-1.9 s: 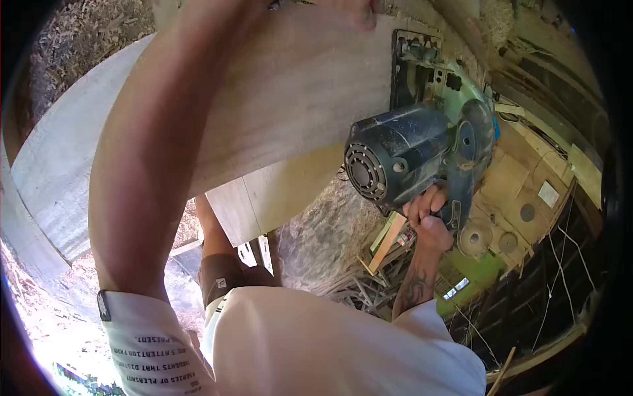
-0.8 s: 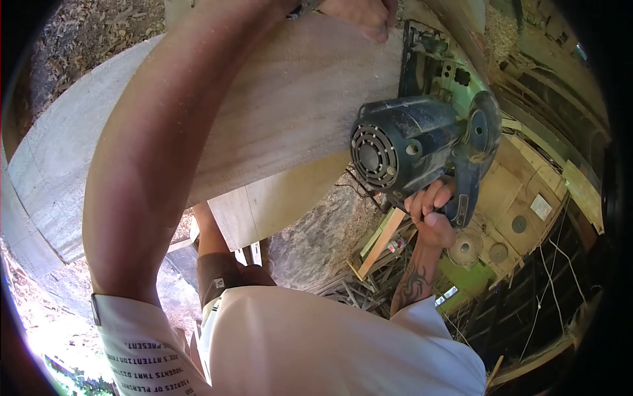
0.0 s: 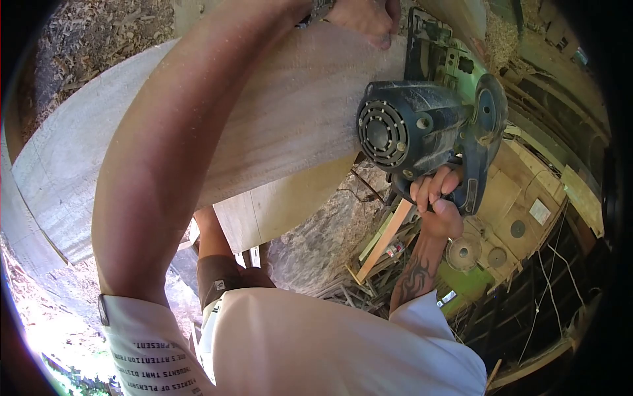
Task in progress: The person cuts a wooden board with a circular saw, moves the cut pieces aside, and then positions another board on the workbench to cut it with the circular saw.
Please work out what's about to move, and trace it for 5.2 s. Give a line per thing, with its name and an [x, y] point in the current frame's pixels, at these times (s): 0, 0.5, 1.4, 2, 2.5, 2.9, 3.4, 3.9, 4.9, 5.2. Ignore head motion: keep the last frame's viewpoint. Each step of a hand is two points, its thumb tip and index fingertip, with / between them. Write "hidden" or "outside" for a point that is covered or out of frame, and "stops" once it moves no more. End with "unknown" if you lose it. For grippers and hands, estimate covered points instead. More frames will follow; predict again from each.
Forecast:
dark blue circular saw: [445, 121] [445, 113] [438, 135] [446, 102] [585, 180] [524, 306] [542, 251] [541, 172] [516, 133] [512, 142]
plain pale wooden board: [247, 121] [252, 130] [240, 114] [251, 127] [225, 113] [245, 93] [223, 82] [231, 118] [229, 105] [229, 105]
small wooden offcut block: hidden hidden hidden hidden hidden [430, 88] [430, 88] [430, 88] [445, 77] [400, 49]
left hand: [380, 36]/[374, 31] [380, 37]/[377, 36] [381, 37]/[377, 34] [378, 27]/[375, 30] [383, 28]/[389, 33] [367, 25]/[384, 31] [448, 76]/[429, 47] [455, 124]/[457, 107] [474, 114]/[486, 96] [436, 67]/[424, 40]
right hand: [439, 205]/[447, 187] [442, 197]/[449, 180] [431, 214]/[441, 197] [447, 191]/[454, 172] [451, 200]/[456, 179] [450, 299]/[451, 288] [496, 238]/[494, 228] [498, 160]/[500, 151] [456, 123]/[457, 116] [450, 146]/[449, 138]

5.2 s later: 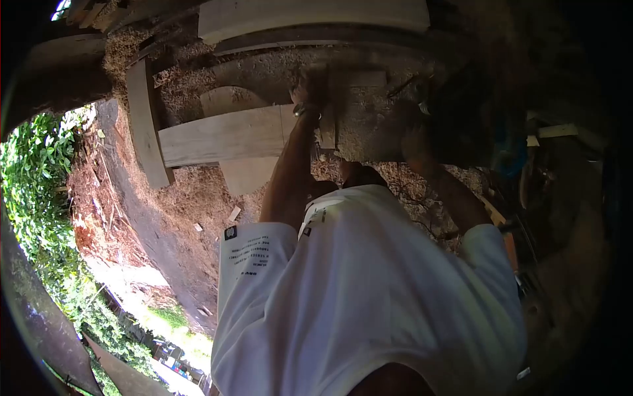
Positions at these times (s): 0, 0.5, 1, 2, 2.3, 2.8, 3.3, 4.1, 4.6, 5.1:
plain pale wooden board: [229, 135] [229, 135] [229, 135] [229, 135] [242, 123] [242, 139] [235, 137] [178, 125] [170, 109] [170, 109]
pale wooden board with a knot: [145, 124] [145, 124] [145, 124] [145, 124] [145, 124] [145, 124] [145, 124] [145, 124] [146, 131] [180, 139]
small wooden offcut block: [316, 81] [246, 189] [234, 220] [207, 232] [201, 212] hidden hidden hidden hidden hidden
narrow wooden offcut: [327, 131] [329, 122] [354, 70] hidden hidden hidden hidden hidden hidden hidden
left hand: [324, 83]/[307, 72] [249, 193]/[246, 186] [233, 226]/[232, 222] [206, 239]/[207, 242] [203, 217]/[206, 216] [180, 149]/[194, 142] [171, 186]/[185, 179] [178, 195]/[189, 184] [141, 189]/[153, 187] [133, 162]/[143, 162]
right hand: [410, 143]/[411, 136] [343, 116]/[332, 106] [359, 77]/[366, 68] [200, 218]/[197, 209] [289, 118]/[295, 114] [306, 127]/[316, 119] [275, 82]/[293, 76] [133, 92]/[140, 83] [137, 65]/[144, 51] [269, 79]/[260, 75]

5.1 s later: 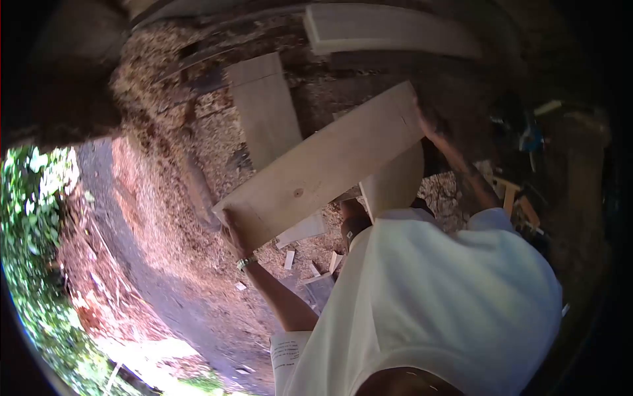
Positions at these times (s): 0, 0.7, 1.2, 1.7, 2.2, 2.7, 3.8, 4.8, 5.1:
dark blue circular saw: [506, 121] [506, 121] [515, 111] [517, 185] [459, 206] hidden [437, 199] stops
pale wooden board with a knot: [321, 166] [402, 151] [395, 151] [385, 153] [372, 155] hidden [338, 165] stops
left hand: [225, 214]/[233, 214] [427, 125]/[416, 114] [423, 124]/[412, 117] [423, 124]/[410, 112] [427, 137]/[419, 119] unknown
right hand: [423, 98]/[412, 93] [483, 145]/[484, 143] [500, 125]/[500, 118] [511, 199]/[517, 191] [454, 231]/[461, 216] unknown

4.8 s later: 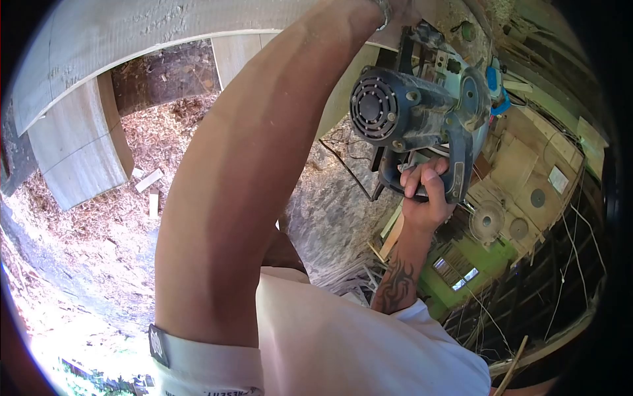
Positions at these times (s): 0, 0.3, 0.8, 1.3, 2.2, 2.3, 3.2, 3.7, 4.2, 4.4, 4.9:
dark blue circular saw: [432, 106] [432, 104] [434, 94] [438, 82] [442, 99] [440, 101] [445, 77] [446, 64] [448, 54] [450, 52] [452, 48]
pale wooden board with a knot: [178, 18] [180, 16] [185, 13] [194, 9] [196, 9] [196, 9] [201, 11] [201, 12] [205, 10] [205, 13] [205, 18]
left hand: [409, 6]/outside [409, 3]/outside outside outside outside outside outside outside outside outside outside

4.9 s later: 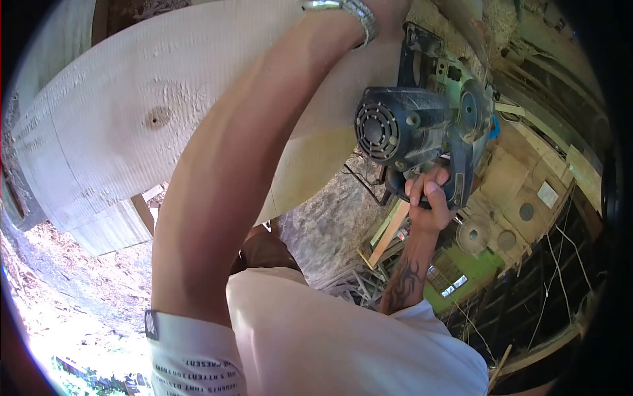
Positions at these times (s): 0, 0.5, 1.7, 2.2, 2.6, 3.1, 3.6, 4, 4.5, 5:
dark blue circular saw: [430, 124] [429, 124] [436, 108] [439, 93] [437, 82] [465, 62] [471, 91] [460, 203] [476, 214] [482, 230]
pale wooden board with a knot: [203, 89] [257, 91] [224, 109] [225, 109] [230, 103] [285, 86] [275, 79] [314, 64] hidden [261, 33]
left hand: [390, 17]/[385, 11] [393, 21]/[397, 20] [387, 20]/[390, 22] [386, 26]/[386, 19] [391, 24]/[390, 20] outside/[381, 1] outside [390, 30]/[345, 19] unknown
right hand: [430, 186]/[441, 177] [431, 186]/[441, 180] [434, 176]/[446, 167] [440, 162]/[451, 152] [444, 150]/[455, 141] [447, 116]/[450, 116] [452, 150]/[451, 132] [451, 236]/[454, 225] [469, 237]/[465, 234] [476, 252]/[473, 249]

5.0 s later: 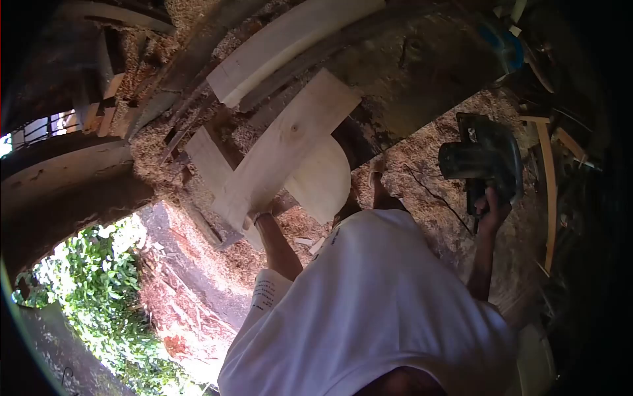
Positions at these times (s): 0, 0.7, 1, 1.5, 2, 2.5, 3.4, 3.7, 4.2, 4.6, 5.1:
dark blue circular saw: [483, 161] [382, 165] [350, 173] [341, 182] [344, 175] [340, 174] [336, 166] stops
pale wooden board with a knot: [282, 148] [274, 162] [273, 163] [270, 183] [269, 187] [271, 183] [271, 180] stops
left hand: [225, 205]/[235, 187] [266, 179]/[267, 183] [310, 132]/[289, 120] [316, 141]/[289, 123] [313, 136]/[289, 122] [311, 138]/[290, 125] [307, 133]/[294, 125] [304, 130]/[294, 124] [305, 130]/[297, 124] [305, 132]/[298, 126] [301, 127]/[300, 124]
right hand: [491, 189]/[490, 188] [389, 193]/[393, 185] [359, 209]/[367, 194] [353, 211]/[355, 194] [356, 202]/[358, 197] [351, 202]/[355, 196] [348, 194]/[350, 189] stops

